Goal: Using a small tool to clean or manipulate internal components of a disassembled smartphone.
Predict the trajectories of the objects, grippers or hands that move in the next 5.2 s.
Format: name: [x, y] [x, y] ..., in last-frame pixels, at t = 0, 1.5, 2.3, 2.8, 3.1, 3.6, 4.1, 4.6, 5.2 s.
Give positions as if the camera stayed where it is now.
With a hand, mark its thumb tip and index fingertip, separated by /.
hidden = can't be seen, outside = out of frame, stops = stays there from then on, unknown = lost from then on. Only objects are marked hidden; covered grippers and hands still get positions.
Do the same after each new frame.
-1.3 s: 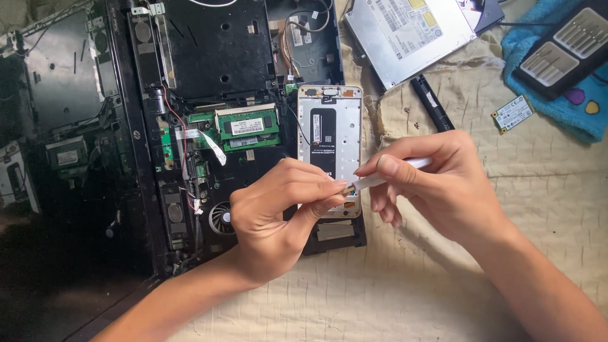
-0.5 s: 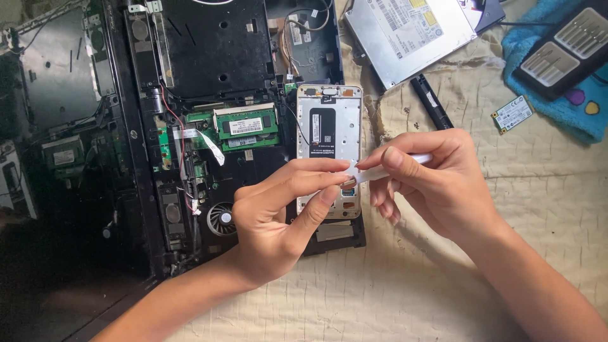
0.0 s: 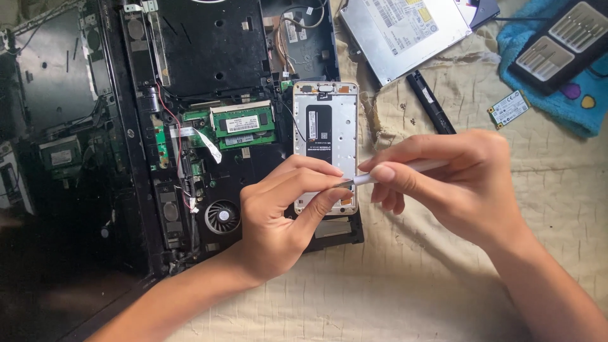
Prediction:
white precision screwdriver: [397, 171] [412, 184] [438, 194] [430, 196] [429, 196] [428, 196] [426, 197] [421, 196] [418, 195]
left hand: [344, 193]/[345, 188] [345, 205]/[345, 214] [361, 220]/[360, 222] [351, 213]/[348, 223] [348, 217]/[347, 227] [347, 212]/[347, 225] [347, 210]/[350, 222] [343, 204]/[346, 219] [343, 203]/[347, 217]
right hand: [375, 174]/[368, 173] [377, 187]/[387, 182] [399, 197]/[413, 189] [389, 207]/[399, 196] [386, 205]/[396, 194] [384, 206]/[394, 198] [383, 209]/[390, 198] [378, 199]/[390, 198] [377, 205]/[382, 190]

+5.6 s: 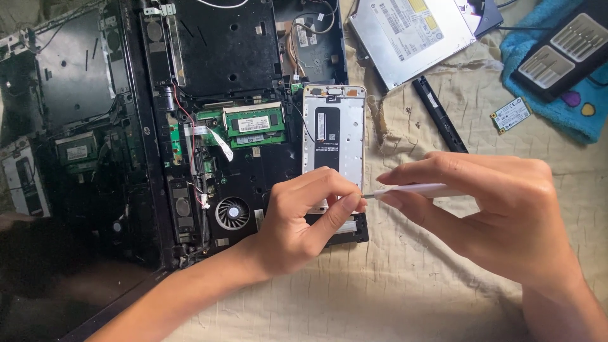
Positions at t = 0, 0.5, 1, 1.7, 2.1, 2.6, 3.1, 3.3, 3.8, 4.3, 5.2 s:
white precision screwdriver: [425, 191] [424, 192] [418, 190] [411, 177] [400, 170] [403, 174] [402, 174] [404, 173] [431, 187] hidden hidden
left hand: [355, 199]/[356, 213] [355, 199]/[356, 213] [346, 194]/[352, 206] [338, 185]/[350, 181] [334, 181]/[344, 177] [348, 193]/[351, 186] [357, 196]/[359, 181] [365, 204]/[359, 174] [336, 180]/[338, 155] [346, 184]/[349, 151] [360, 189]/[359, 164]
right hand: [388, 200]/[392, 188] [389, 200]/[393, 188] [385, 207]/[392, 188] [382, 190]/[379, 172] [382, 165]/[367, 169] [373, 178]/[364, 183] [372, 182]/[372, 188] [376, 178]/[383, 187] [390, 193]/[402, 187] [369, 213]/[378, 207] [363, 213]/[376, 217]

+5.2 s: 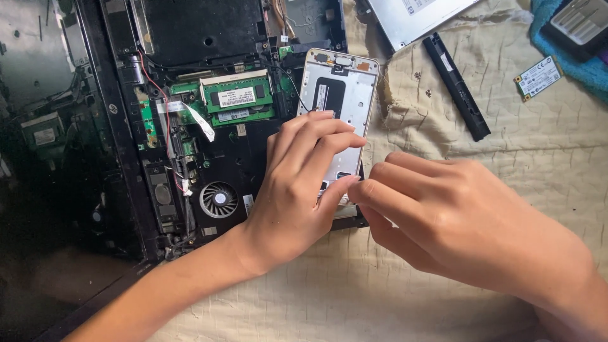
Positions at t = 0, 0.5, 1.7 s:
disassembled white smartphone: [333, 123] [331, 124] [320, 125]
left hand: [359, 171]/[358, 142] [350, 174]/[356, 150] [340, 165]/[349, 147]
right hand: [363, 199]/[377, 205] [359, 214]/[377, 224] [341, 205]/[345, 191]

